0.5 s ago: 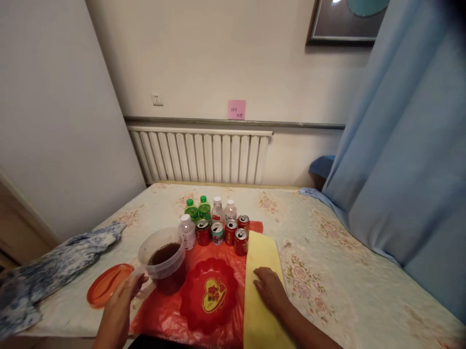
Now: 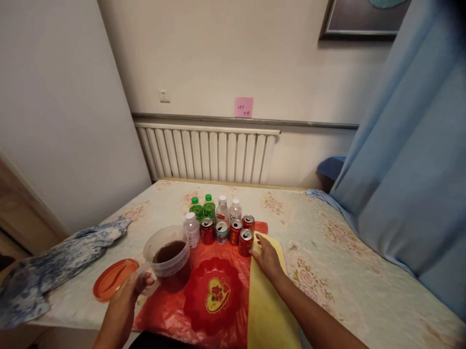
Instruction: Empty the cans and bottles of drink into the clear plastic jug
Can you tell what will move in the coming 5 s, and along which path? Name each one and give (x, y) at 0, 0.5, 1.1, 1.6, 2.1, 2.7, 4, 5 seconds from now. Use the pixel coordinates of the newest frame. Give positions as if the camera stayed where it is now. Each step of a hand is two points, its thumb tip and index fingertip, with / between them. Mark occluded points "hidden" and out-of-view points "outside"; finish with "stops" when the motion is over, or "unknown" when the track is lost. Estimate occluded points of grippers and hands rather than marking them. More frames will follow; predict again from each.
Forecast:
clear plastic jug: (170, 259) (169, 260) (168, 262) (168, 262) (164, 262) (177, 255) (277, 262) (275, 264)
right hand: (254, 250)/(256, 235) (242, 242)/(244, 232) (241, 244)/(246, 230) (260, 276)/(260, 265) (269, 288)/(266, 277) (283, 299)/(279, 288) (290, 310)/(283, 299) (272, 274)/(267, 289)

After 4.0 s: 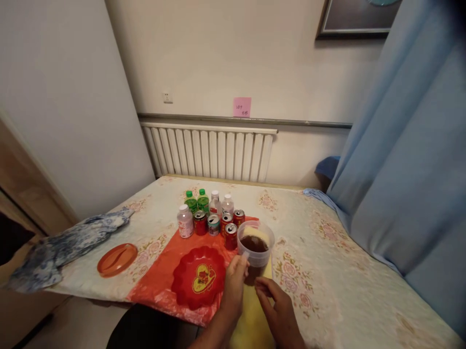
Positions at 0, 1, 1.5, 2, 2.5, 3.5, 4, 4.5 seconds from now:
clear plastic jug: (255, 250) (249, 252) (245, 250) (252, 263) (253, 269) stops
red scalloped plastic bowl: (199, 277) (199, 277) (199, 277) (199, 277) (199, 277) (204, 275) (207, 274) (209, 273)
left hand: (244, 256)/(247, 268) (212, 342)/(207, 348) unknown
right hand: (258, 289)/(254, 281) (245, 258)/(240, 271) (262, 249)/(265, 268) (275, 263)/(281, 282) (278, 267)/(283, 286) (281, 270)/(285, 290) stops

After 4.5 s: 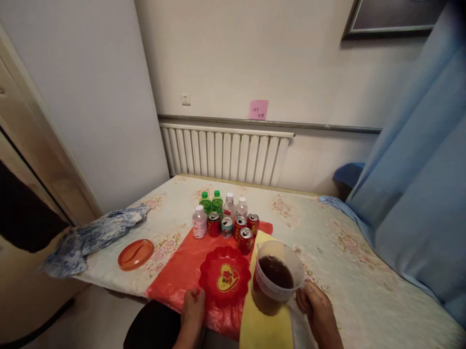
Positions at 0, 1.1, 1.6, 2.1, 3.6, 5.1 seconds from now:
red drink can: (245, 240) (246, 238) (227, 227) (186, 254) (190, 265) (192, 260)
left hand: (202, 289)/(200, 293) (250, 238)/(244, 230) (227, 225)/(221, 215) (190, 252)/(183, 244) (196, 272)/(180, 252) (197, 270)/(188, 251)

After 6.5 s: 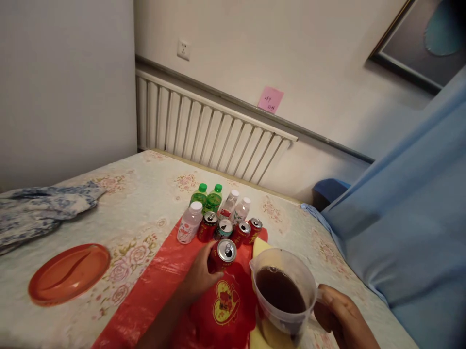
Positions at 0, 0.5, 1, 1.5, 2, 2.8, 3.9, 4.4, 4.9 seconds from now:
clear plastic jug: (282, 294) (278, 288) (274, 285) (270, 283) stops
left hand: (218, 272)/(217, 242) (219, 275)/(218, 244) (219, 277)/(220, 245) (219, 279)/(221, 246) stops
right hand: (320, 289)/(328, 318) (313, 277)/(325, 306) (305, 268)/(320, 293) (298, 262)/(314, 285) (292, 259)/(309, 279) (290, 257)/(308, 278) stops

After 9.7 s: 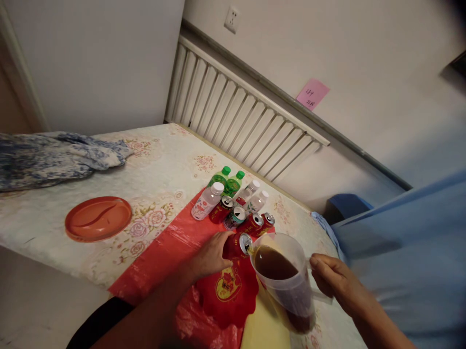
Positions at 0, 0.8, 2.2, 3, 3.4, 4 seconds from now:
clear plastic jug: (283, 276) (282, 276) (288, 263) (294, 268) stops
red drink can: (238, 247) (238, 247) (236, 242) (248, 268) (264, 293) (304, 342)
left hand: (229, 261)/(236, 234) (228, 261)/(235, 233) (230, 256)/(233, 229) (249, 288)/(245, 247) (268, 324)/(262, 270) outside/(299, 319)
right hand: (309, 256)/(324, 280) (308, 257)/(322, 281) (329, 271)/(328, 295) (344, 285)/(329, 297) (363, 299)/(344, 292) outside/(302, 319)

